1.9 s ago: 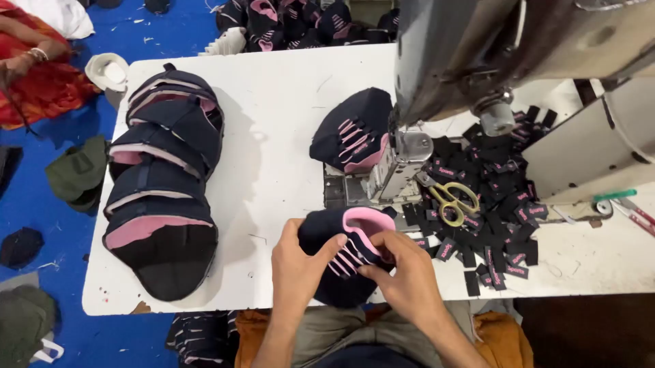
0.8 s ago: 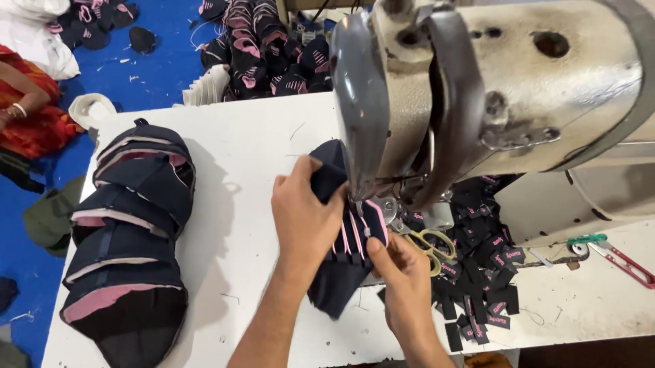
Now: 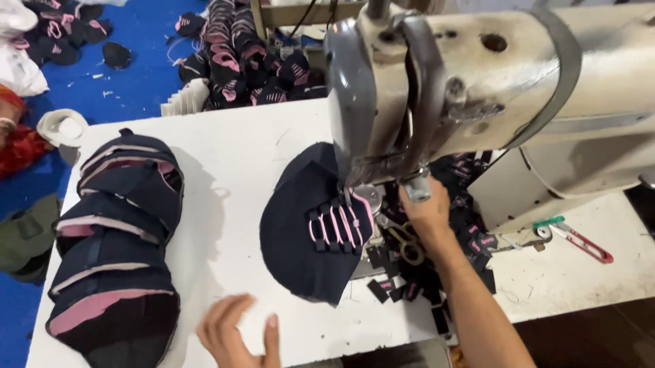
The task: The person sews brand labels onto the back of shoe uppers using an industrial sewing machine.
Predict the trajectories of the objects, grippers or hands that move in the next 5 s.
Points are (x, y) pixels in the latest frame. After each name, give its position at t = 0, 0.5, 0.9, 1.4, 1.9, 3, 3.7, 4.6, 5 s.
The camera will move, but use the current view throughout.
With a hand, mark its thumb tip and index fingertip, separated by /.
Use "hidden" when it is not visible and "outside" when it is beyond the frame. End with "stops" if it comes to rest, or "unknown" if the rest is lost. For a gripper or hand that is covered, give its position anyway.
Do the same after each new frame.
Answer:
small black and pink brand label: hidden (384, 274) (347, 341) hidden hidden (348, 236) (348, 237) (343, 233) (340, 232)
left hand: (270, 315)/(249, 299) (379, 282)/(377, 283) (351, 343)/(342, 342) (341, 285)/(343, 274) (324, 272)/(324, 265) (346, 236)/(334, 234) (343, 238)/(334, 238) (338, 225)/(296, 182) (336, 223)/(294, 186)
right hand: (401, 187)/(409, 185) (397, 274)/(393, 276) (370, 335)/(368, 314) (369, 257)/(365, 235) (355, 245)/(353, 255) (344, 265)/(346, 242) (353, 246)/(344, 249) (351, 244)/(339, 241) (354, 245)/(342, 251)

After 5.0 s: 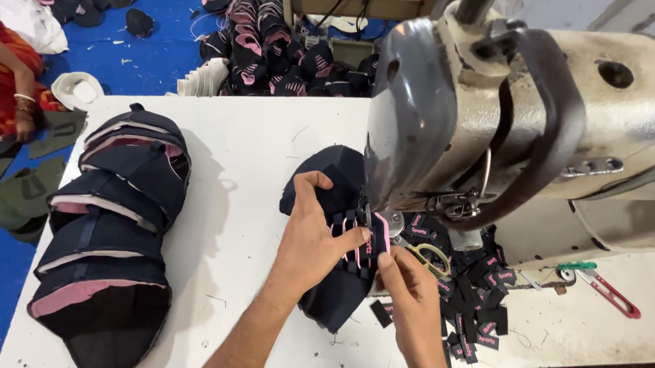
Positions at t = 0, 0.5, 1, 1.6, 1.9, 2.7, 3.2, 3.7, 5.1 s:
navy shoe upper with pink stripes: (342, 250) (344, 254) (344, 249) (339, 252) (338, 246) (349, 253) (335, 240) (335, 246) (351, 221)
small black and pink brand label: (368, 243) (369, 245) (369, 240) (366, 246) (366, 240) (372, 239) (372, 235) (373, 231) (373, 219)
left hand: (367, 234)/(324, 187) (367, 234)/(327, 190) (368, 228)/(327, 185) (363, 231)/(324, 186) (362, 231)/(326, 179) (367, 230)/(327, 179) (375, 252)/(376, 234) (370, 265)/(374, 244) (361, 213)/(340, 166)
right hand: (381, 258)/(366, 262) (380, 261)/(371, 254) (382, 224)/(391, 199) (379, 234)/(393, 187) (380, 232)/(389, 197) outside (380, 259)/(369, 254) (384, 247)/(373, 265) (392, 250)/(378, 258)

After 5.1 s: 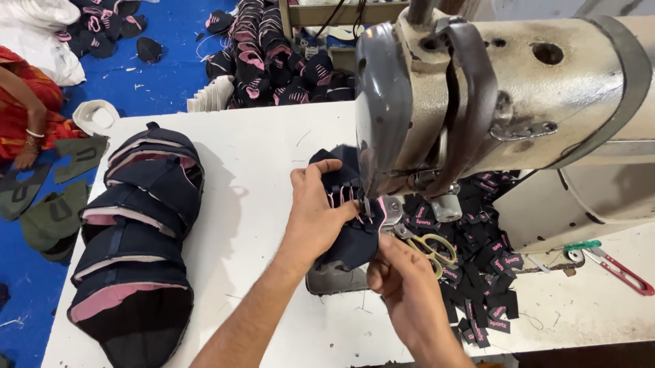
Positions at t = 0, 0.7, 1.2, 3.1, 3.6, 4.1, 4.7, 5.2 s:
navy shoe upper with pink stripes: (346, 215) (347, 200) (323, 214) (325, 202) (332, 205) (338, 256) (396, 241) (394, 247)
navy shoe upper with pink stripes: (344, 155) (344, 155) (330, 155) hidden hidden hidden hidden hidden
left hand: (355, 206)/(333, 164) (356, 191)/(334, 155) (342, 141)/(333, 107) (347, 256)/(336, 227) (344, 239)/(336, 212) (354, 208)/(355, 199) (372, 223)/(364, 228) (362, 225)/(360, 228)
right hand: (386, 239)/(373, 248) outside (494, 263)/(498, 230) unknown

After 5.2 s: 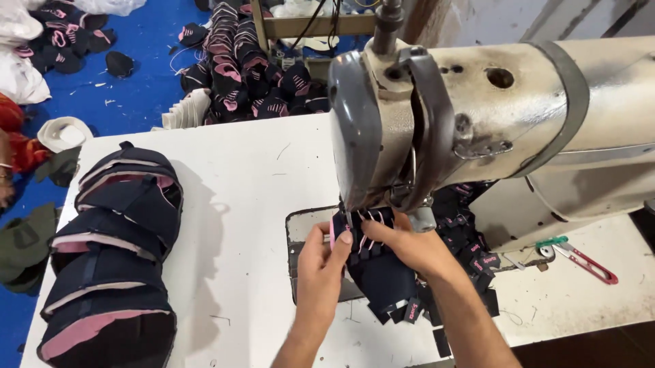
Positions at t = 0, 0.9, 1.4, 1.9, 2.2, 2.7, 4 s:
navy shoe upper with pink stripes: (379, 254) (378, 247) (376, 243) (378, 237) (379, 236) (377, 233) (372, 222)
left hand: (347, 234)/(345, 237) (350, 239)/(345, 238) (347, 234)/(345, 236) (361, 245)/(345, 229) (361, 245)/(346, 230) (359, 233)/(344, 222) (360, 236)/(347, 214)
right hand: (368, 228)/(366, 206) (367, 218)/(366, 207) (369, 212)/(367, 209) (367, 227)/(365, 212) (367, 223)/(365, 208) (367, 215)/(364, 213) (383, 204)/(373, 197)

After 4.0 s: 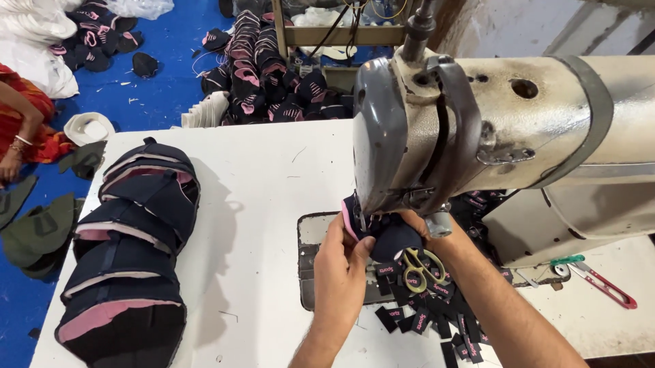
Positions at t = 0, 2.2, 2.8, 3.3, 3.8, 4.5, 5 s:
navy shoe upper with pink stripes: (383, 227) (397, 219) (298, 199) (278, 252) (267, 259) (268, 260) (274, 262)
small black and pink brand label: hidden hidden (295, 225) (286, 282) (282, 291) (287, 289) (293, 292)
scissors with yellow handles: (420, 267) (420, 267) (420, 267) (420, 267) (402, 258) (357, 342) (343, 328)
left hand: (371, 238)/(359, 216) (373, 155)/(387, 153) (266, 190)/(254, 201) (237, 264)/(223, 280) (232, 284)/(221, 307) (240, 284)/(233, 309) (248, 286)/(239, 308)

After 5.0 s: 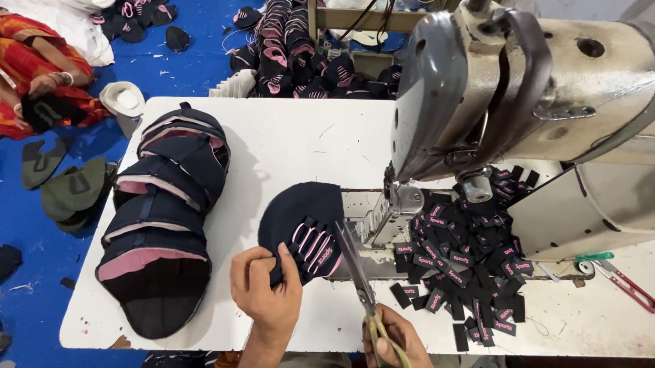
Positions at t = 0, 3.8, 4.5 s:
navy shoe upper with pink stripes: (301, 231) (358, 182) (358, 182)
scissors with yellow handles: (366, 298) (457, 248) (457, 248)
left hand: (281, 246)/(273, 266) (331, 310)/(343, 302) (402, 268)/(433, 246)

